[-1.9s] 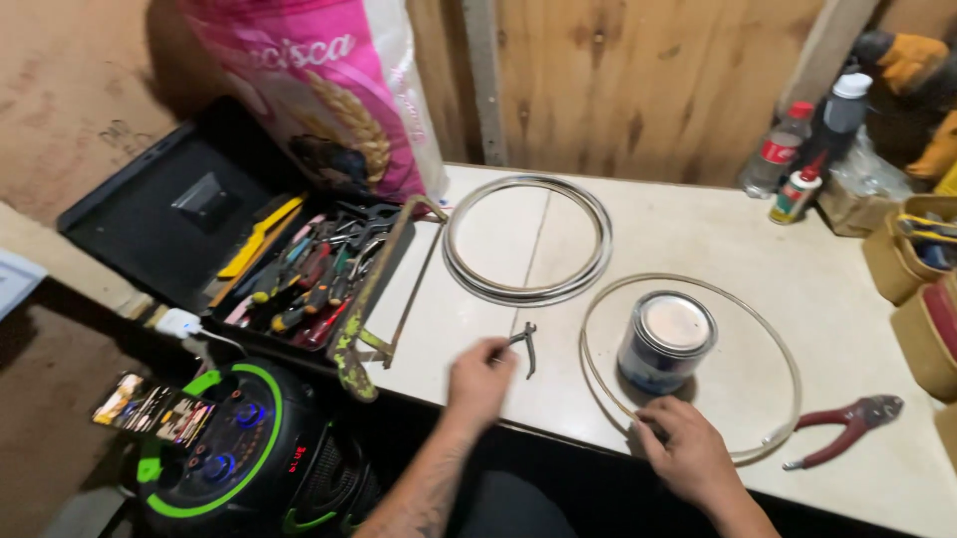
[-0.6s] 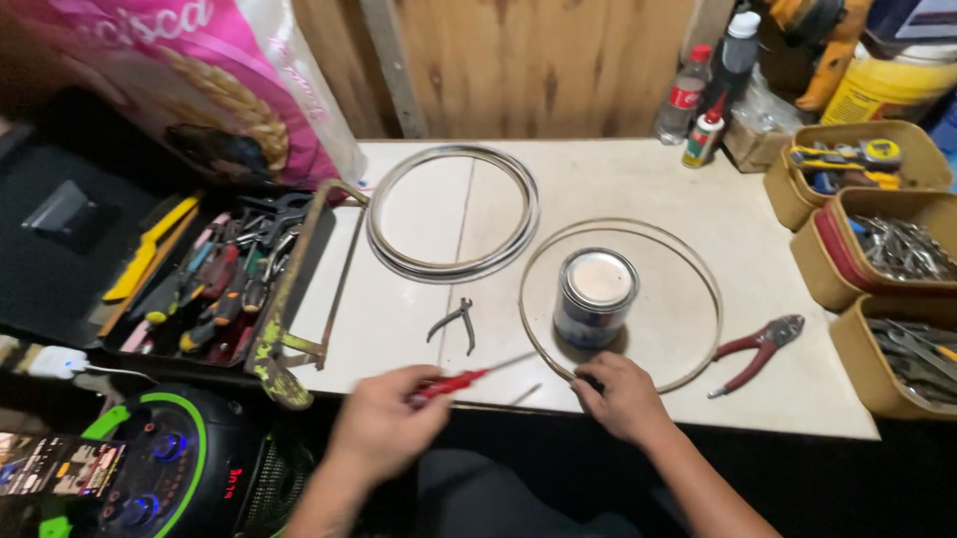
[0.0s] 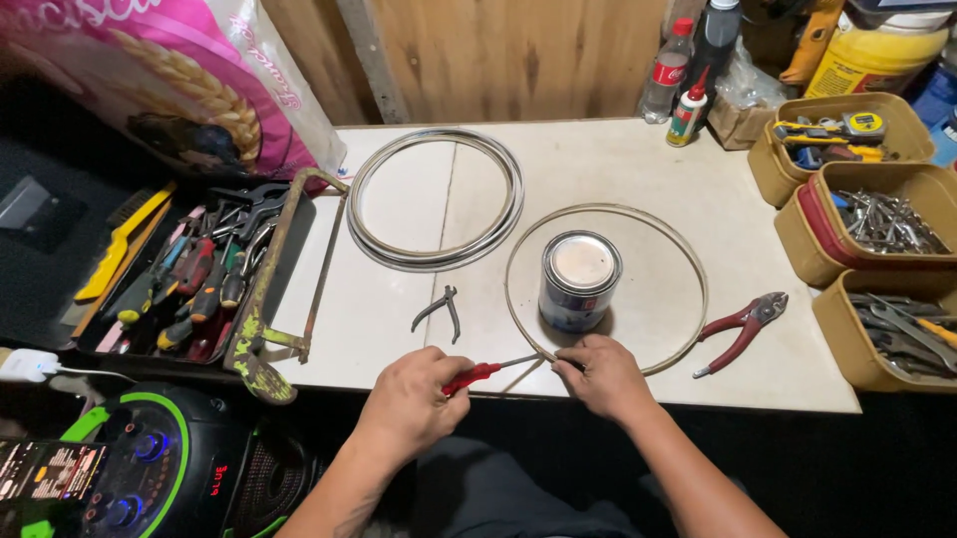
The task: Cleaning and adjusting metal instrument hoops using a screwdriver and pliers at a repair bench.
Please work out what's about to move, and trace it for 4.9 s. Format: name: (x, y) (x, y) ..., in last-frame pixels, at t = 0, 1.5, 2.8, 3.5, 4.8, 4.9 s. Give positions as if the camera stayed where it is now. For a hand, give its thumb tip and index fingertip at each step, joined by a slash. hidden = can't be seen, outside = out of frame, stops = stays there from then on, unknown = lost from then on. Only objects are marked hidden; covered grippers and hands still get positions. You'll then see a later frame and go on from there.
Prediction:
red-handled screwdriver: (483, 371) (475, 379) (469, 379) (459, 381) (453, 377) (452, 375)
left hand: (464, 392)/(472, 366) (453, 395)/(454, 374) (452, 414)/(454, 391) (441, 423)/(441, 385) (430, 417)/(443, 396) (429, 415)/(444, 394)
right hand: (556, 364)/(558, 353) (557, 364)/(557, 355) (537, 341)/(535, 329) (527, 289)/(504, 307) (514, 284)/(497, 292) (515, 283)/(499, 295)

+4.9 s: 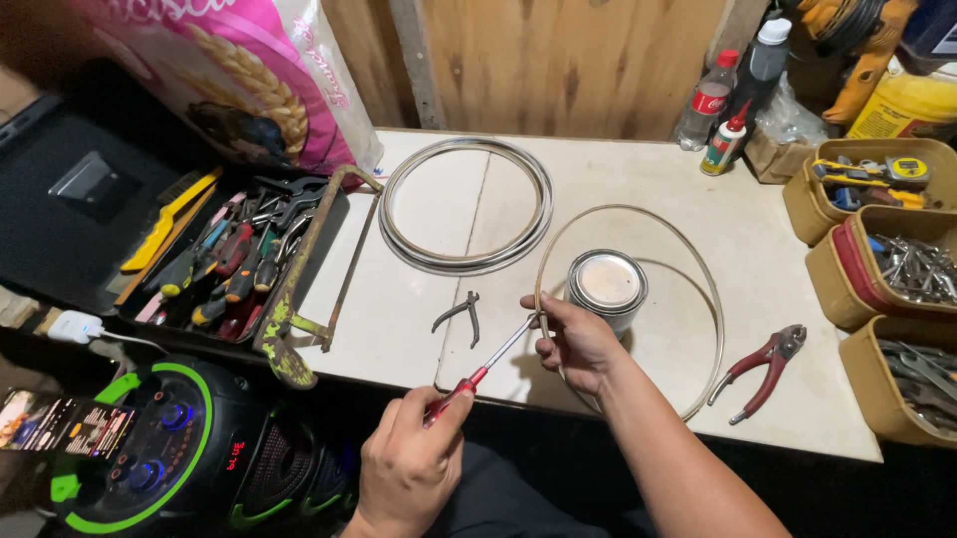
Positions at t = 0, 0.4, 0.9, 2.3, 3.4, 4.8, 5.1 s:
red-handled screwdriver: (477, 375) (477, 373) (478, 372) (508, 360) (504, 350) stops
thin brass-colored metal hoop: (630, 315) (631, 317) (629, 321) (617, 338) stops
left hand: (452, 411)/(468, 392) (442, 411)/(469, 390) (450, 413)/(468, 386) (484, 364)/(482, 363) (493, 348)/(484, 347) (472, 346)/(476, 352) (477, 345)/(478, 351)
right hand: (542, 293)/(525, 303) (542, 295)/(526, 307) (538, 298)/(522, 309) (537, 376)/(531, 360) (544, 393)/(544, 379) stops

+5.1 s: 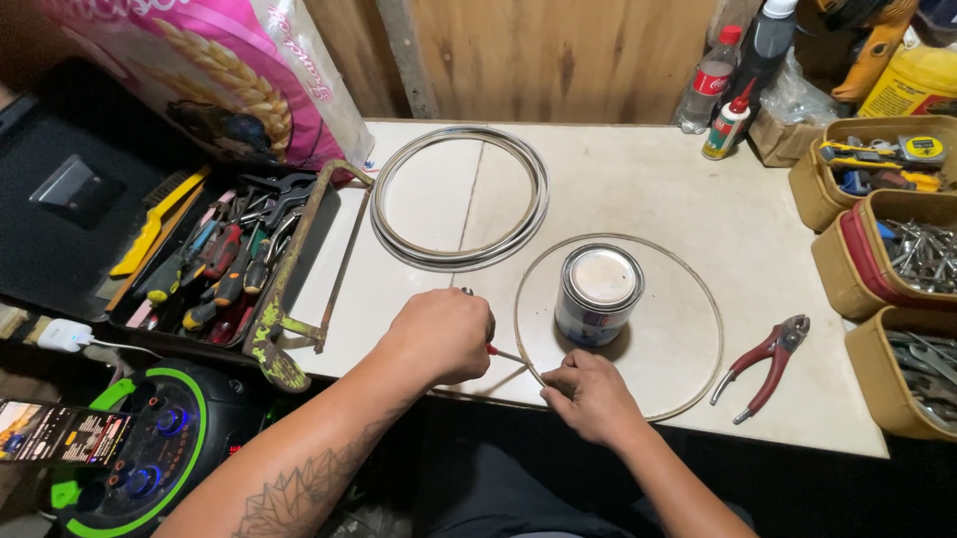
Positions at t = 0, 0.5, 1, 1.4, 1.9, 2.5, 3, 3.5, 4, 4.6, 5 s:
red-handled screwdriver: (492, 350) (500, 352) (477, 350) (470, 342) (461, 356) (482, 372) (468, 366) (471, 362) (469, 356) (473, 344) (478, 338)
left hand: (469, 349)/(470, 354) (491, 351)/(479, 346) (462, 352)/(466, 347) (456, 342)/(458, 341) (443, 355)/(444, 354) (470, 382)/(469, 380) (454, 375)/(456, 372) (458, 381)/(458, 363) (454, 375)/(458, 357) (455, 357)/(460, 344) (461, 349)/(465, 344)

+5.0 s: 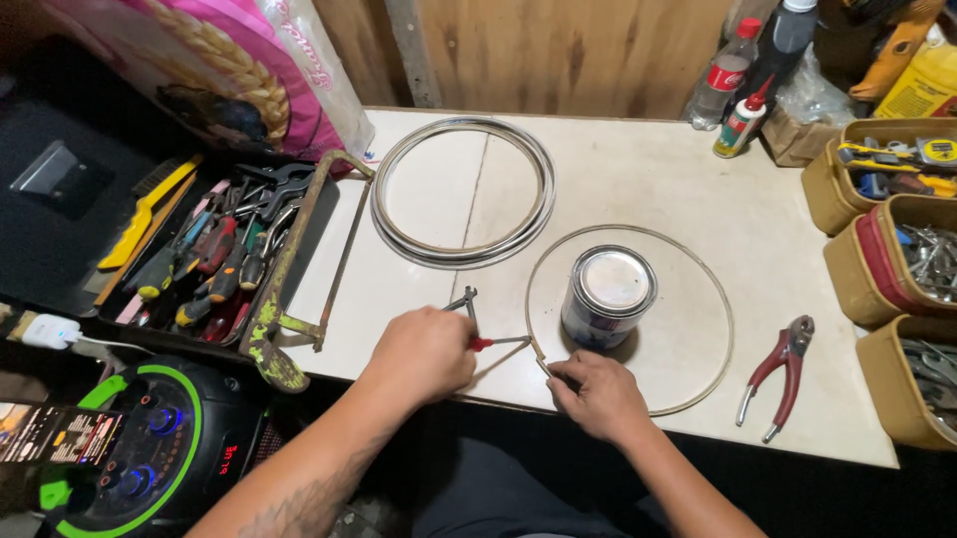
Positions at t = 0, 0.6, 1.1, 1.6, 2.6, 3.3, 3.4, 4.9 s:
red-handled screwdriver: (483, 342) (527, 328) (516, 330) (507, 332) (485, 326) (477, 338) (479, 333) (525, 318)
left hand: (466, 354)/(469, 348) (498, 319)/(517, 318) (512, 332)/(509, 331) (482, 342)/(481, 329) (486, 332)/(454, 316) (466, 347)/(453, 341) (468, 341)/(456, 337) (507, 308)/(501, 301)
right hand: (552, 380)/(551, 372) (551, 383)/(549, 369) (551, 381)/(549, 368) (550, 380)/(548, 368) (552, 376)/(553, 365) (552, 377)/(545, 351) stops

